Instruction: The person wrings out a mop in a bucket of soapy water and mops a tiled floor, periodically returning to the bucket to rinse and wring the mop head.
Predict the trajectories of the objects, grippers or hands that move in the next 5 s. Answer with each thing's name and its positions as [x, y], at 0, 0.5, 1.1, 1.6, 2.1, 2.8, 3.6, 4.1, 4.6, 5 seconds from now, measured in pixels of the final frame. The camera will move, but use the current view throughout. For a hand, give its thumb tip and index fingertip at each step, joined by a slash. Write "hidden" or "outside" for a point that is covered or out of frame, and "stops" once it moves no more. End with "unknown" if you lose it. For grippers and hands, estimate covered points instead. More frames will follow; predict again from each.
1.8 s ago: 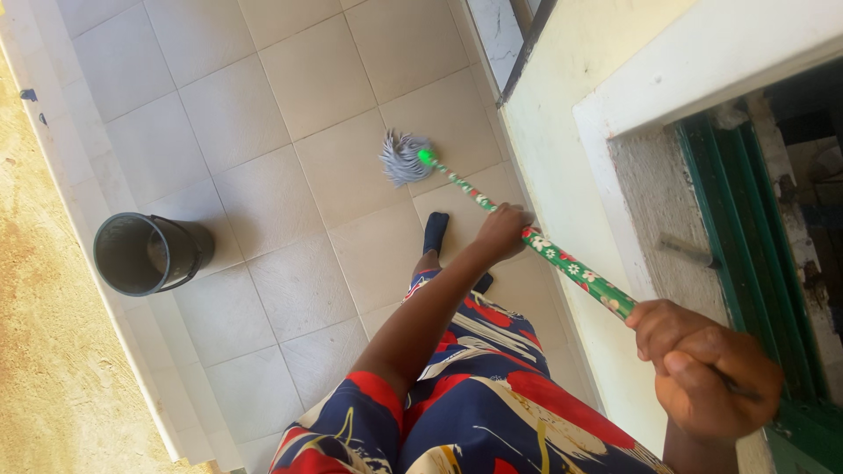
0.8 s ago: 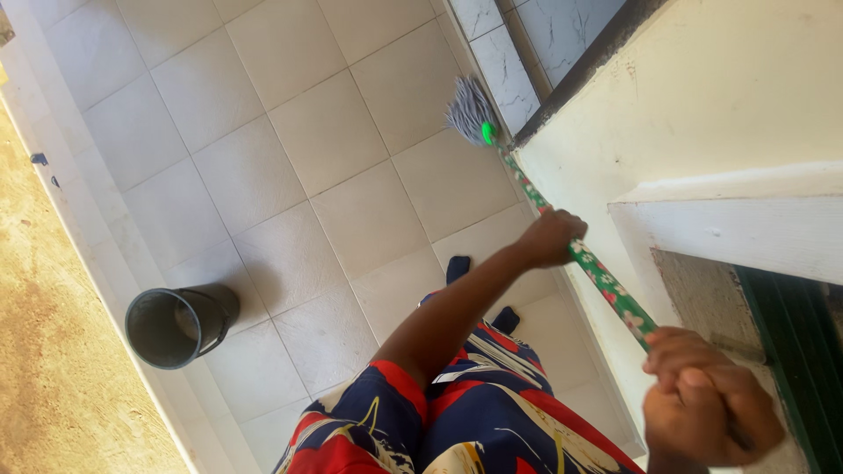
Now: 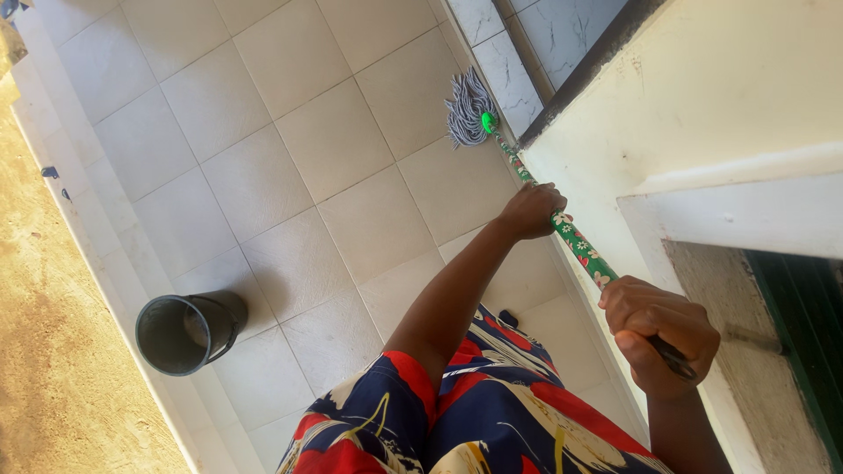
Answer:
string mop with green floral handle: [526, 176] [566, 235] [553, 316] [492, 355] [612, 317] [628, 309] [460, 347] [378, 395] [380, 394] [413, 362]
left hand: [566, 220]/[553, 219] [594, 264]/[590, 259] [599, 315]/[593, 317] [528, 338]/[522, 341] [644, 320]/[625, 319] [665, 320]/[654, 319] [535, 337]/[525, 336] [464, 345]/[447, 353] [463, 345]/[450, 360] [490, 332]/[470, 339]
right hand: [621, 336]/[634, 350] [713, 411]/[709, 429] outside outside outside outside outside outside outside outside

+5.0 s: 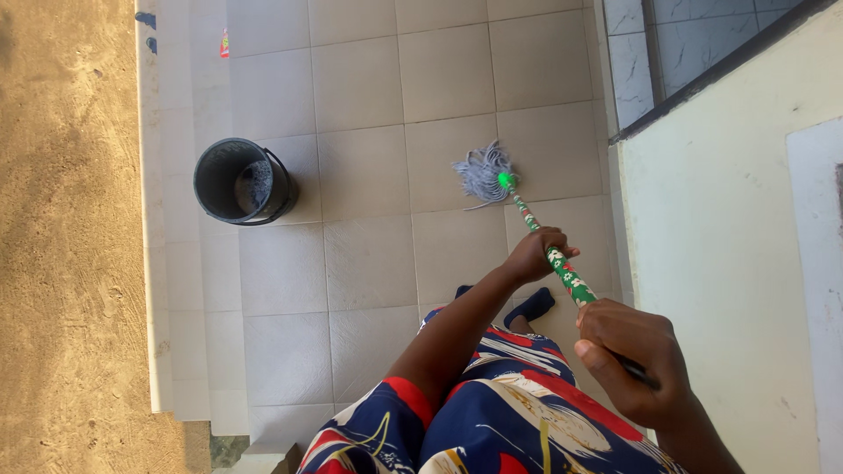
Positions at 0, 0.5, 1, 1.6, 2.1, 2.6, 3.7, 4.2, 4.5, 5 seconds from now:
string mop with green floral handle: [531, 221] [514, 224] [413, 202] [469, 169] [559, 179] [471, 212] [610, 265] [506, 250] [458, 215] [463, 143]
left hand: [576, 251]/[552, 254] [567, 257]/[550, 262] [461, 231]/[448, 233] [495, 212]/[497, 212] [583, 227]/[580, 224] [503, 247]/[498, 243] [632, 295]/[613, 290] [536, 268]/[524, 273] [489, 244]/[479, 245] [497, 197]/[488, 194]
right hand: [589, 344]/[600, 356] [653, 326]/[645, 353] [505, 293]/[515, 310] [527, 271]/[527, 288] [641, 294]/[634, 304] [605, 302]/[607, 321] [724, 430]/[739, 440] [641, 388]/[658, 393] [572, 339]/[586, 340] [525, 264]/[538, 271]

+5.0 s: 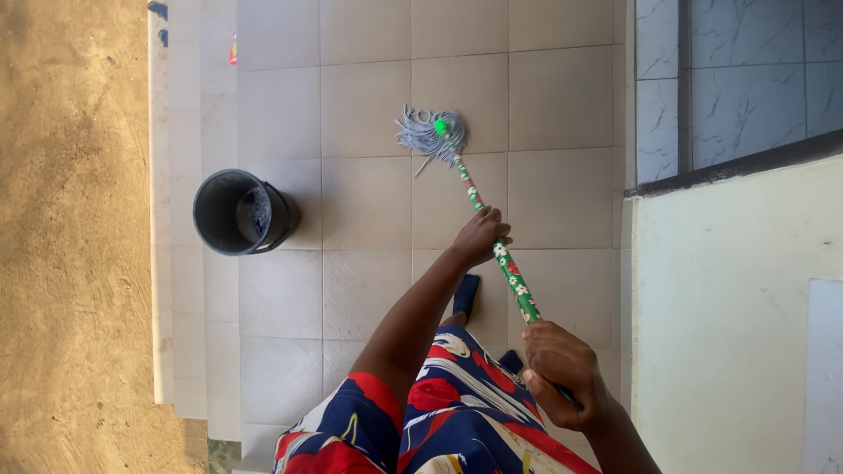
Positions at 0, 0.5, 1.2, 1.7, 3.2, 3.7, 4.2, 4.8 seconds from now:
string mop with green floral handle: [477, 200] [538, 151] [566, 195] [468, 229] [644, 328] [581, 303] [631, 233] [662, 217]
left hand: [509, 244]/[500, 240] [551, 208]/[549, 186] [595, 257]/[591, 252] [514, 259]/[508, 254] [648, 353]/[646, 352] [593, 316]/[580, 316] [626, 260]/[612, 259] [658, 257]/[654, 257]
right hand: [533, 374]/[547, 385] [526, 278]/[529, 294] [672, 347]/[677, 361] [660, 339]/[660, 351] outside outside [770, 439]/[789, 450] [791, 381]/[802, 403]

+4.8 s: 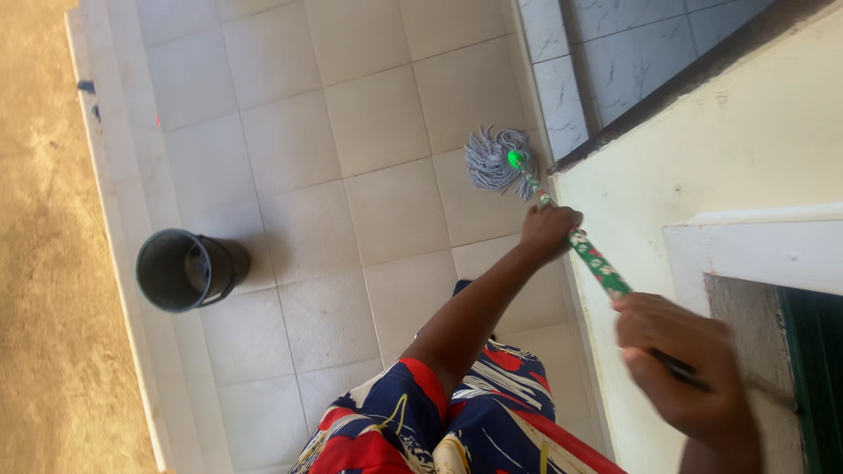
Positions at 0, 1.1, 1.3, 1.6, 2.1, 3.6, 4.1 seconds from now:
string mop with green floral handle: [544, 199] [622, 282] [634, 310] [648, 329] [634, 298] [557, 332] [415, 323]
left hand: [575, 231]/[571, 232] [619, 311]/[622, 307] [626, 331]/[634, 329] [655, 350]/[647, 344] [635, 317]/[619, 307] [600, 332]/[596, 333] [480, 321]/[479, 317]
right hand: [631, 346]/[641, 366] outside outside outside outside outside outside

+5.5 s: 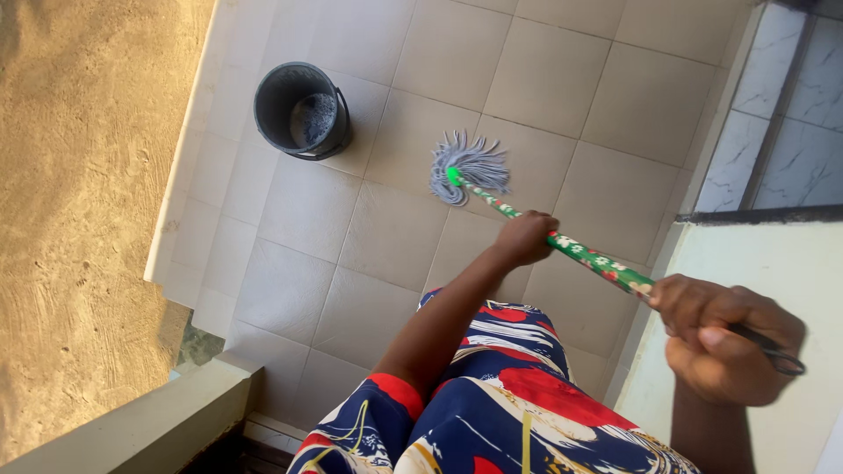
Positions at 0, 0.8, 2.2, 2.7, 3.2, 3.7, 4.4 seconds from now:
string mop with green floral handle: [507, 211] [499, 150] [355, 104] [351, 122] [380, 180] [461, 199] [451, 196]
left hand: [548, 239]/[546, 238] [555, 199]/[541, 198] [432, 149]/[420, 152] [420, 160]/[419, 160] [454, 216]/[442, 217] [516, 245]/[512, 244] [512, 240]/[500, 239]
right hand: [692, 345]/[705, 345] [554, 282]/[569, 287] [368, 196]/[395, 203] [381, 184]/[395, 193] [436, 260]/[459, 267] [512, 321]/[550, 335] [490, 333]/[528, 341]

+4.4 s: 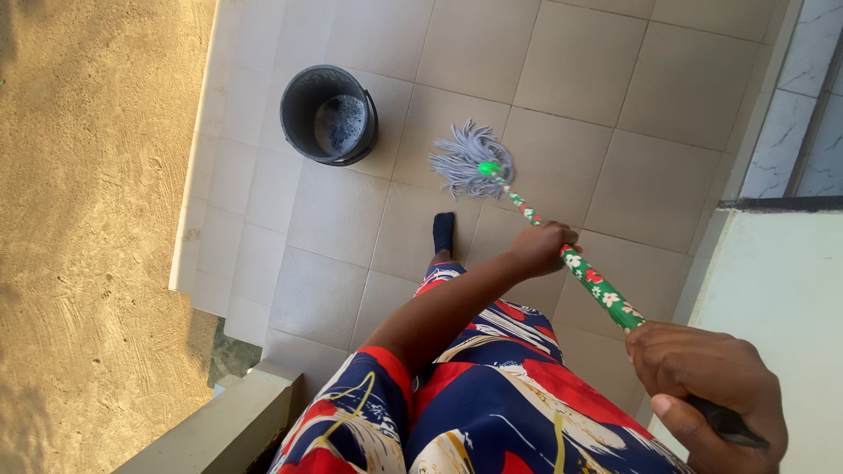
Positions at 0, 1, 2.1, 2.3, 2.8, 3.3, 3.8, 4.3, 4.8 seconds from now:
string mop with green floral handle: [531, 216] [478, 175] [569, 214] [525, 219] [489, 188] [567, 232] [528, 228] [435, 173] [460, 216]
left hand: [577, 251]/[563, 250] [516, 210]/[503, 210] [601, 255]/[599, 253] [571, 248]/[566, 245] [549, 226]/[538, 215] [613, 272]/[602, 265] [583, 274]/[569, 264] [478, 213]/[482, 215] [521, 250]/[508, 250]
right hand: [663, 401]/[702, 406] [598, 338]/[608, 345] [755, 388]/[757, 391] [744, 371]/[748, 380] [824, 379]/[781, 372] outside/[807, 390] [760, 454]/[732, 408] [545, 314]/[546, 328] [622, 360]/[619, 379]

